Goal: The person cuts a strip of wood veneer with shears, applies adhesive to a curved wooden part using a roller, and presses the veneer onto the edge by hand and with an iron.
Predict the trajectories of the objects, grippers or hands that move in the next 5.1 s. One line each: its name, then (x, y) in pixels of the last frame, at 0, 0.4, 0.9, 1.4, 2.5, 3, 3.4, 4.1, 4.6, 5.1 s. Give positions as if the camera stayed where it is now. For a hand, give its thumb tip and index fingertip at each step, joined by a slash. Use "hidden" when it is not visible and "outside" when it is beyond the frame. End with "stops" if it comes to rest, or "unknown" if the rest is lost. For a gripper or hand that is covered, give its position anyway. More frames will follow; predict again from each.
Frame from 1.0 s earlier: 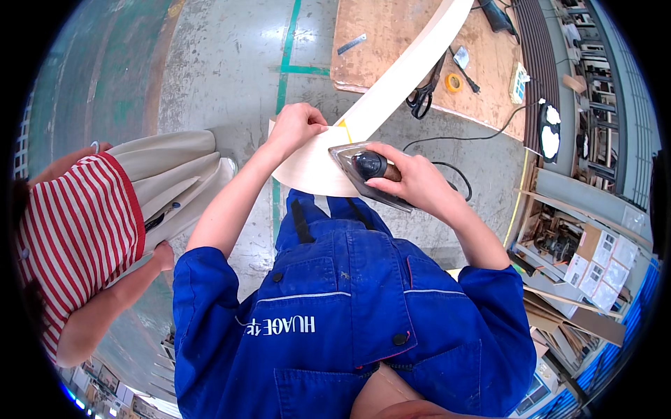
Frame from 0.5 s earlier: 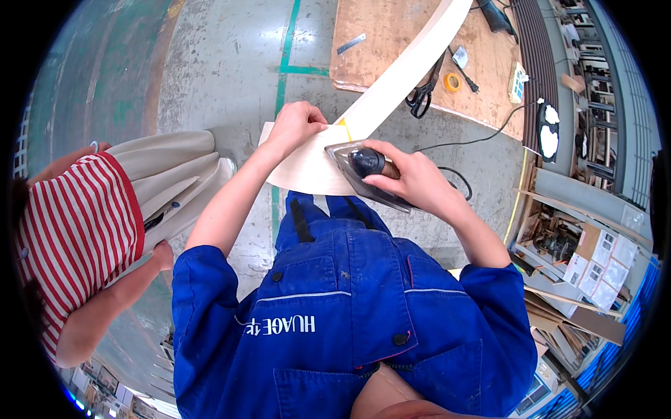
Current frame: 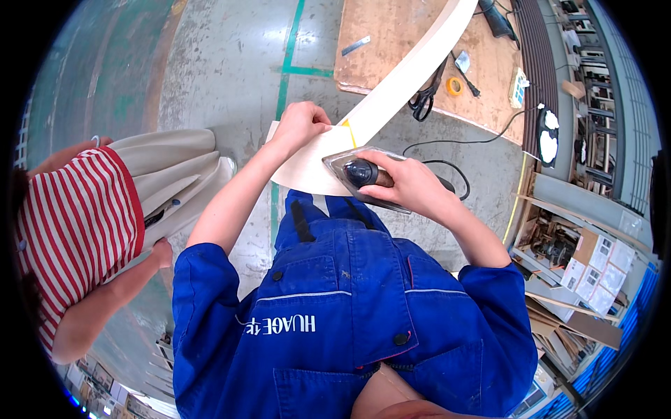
black and steel electric iron: (366, 176) (365, 163) (365, 179) (365, 170) (384, 183) (380, 183) (379, 181) (372, 159) (397, 148) (423, 172)
left hand: (326, 128)/(325, 124) (328, 128)/(326, 126) (326, 130)/(325, 127) (328, 131)/(327, 128) (326, 128)/(327, 116) (319, 159)/(329, 143) (321, 175)/(327, 158) (321, 183)/(326, 166) (320, 177)/(329, 162) (321, 168)/(324, 149)
right hand: (364, 193)/(363, 157) (364, 176)/(367, 140) (364, 195)/(361, 158) (366, 183)/(367, 146) (386, 196)/(390, 158) (379, 197)/(386, 162) (379, 204)/(386, 165) (371, 190)/(383, 145) (400, 185)/(425, 138) (437, 189)/(456, 173)

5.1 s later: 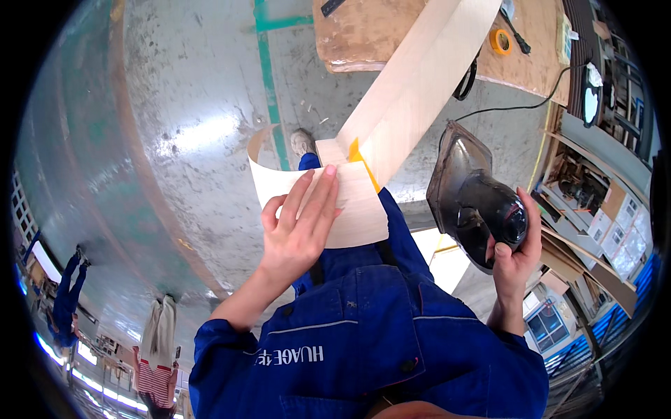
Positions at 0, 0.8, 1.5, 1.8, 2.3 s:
black and steel electric iron: (475, 199) (484, 206) (506, 222) (531, 208) (529, 203)
pale wood veneer sheet: (322, 202) (314, 186) (306, 167) (298, 133) (274, 188)
left hand: (330, 206)/(330, 182) (334, 154)/(332, 147) (314, 143)/(318, 129) (300, 196)/(283, 181) (266, 219)/(278, 214)
right hand: (495, 245)/(515, 193) (490, 216)/(513, 182) (525, 216)/(545, 193) (554, 212)/(569, 188) (551, 198)/(566, 173)

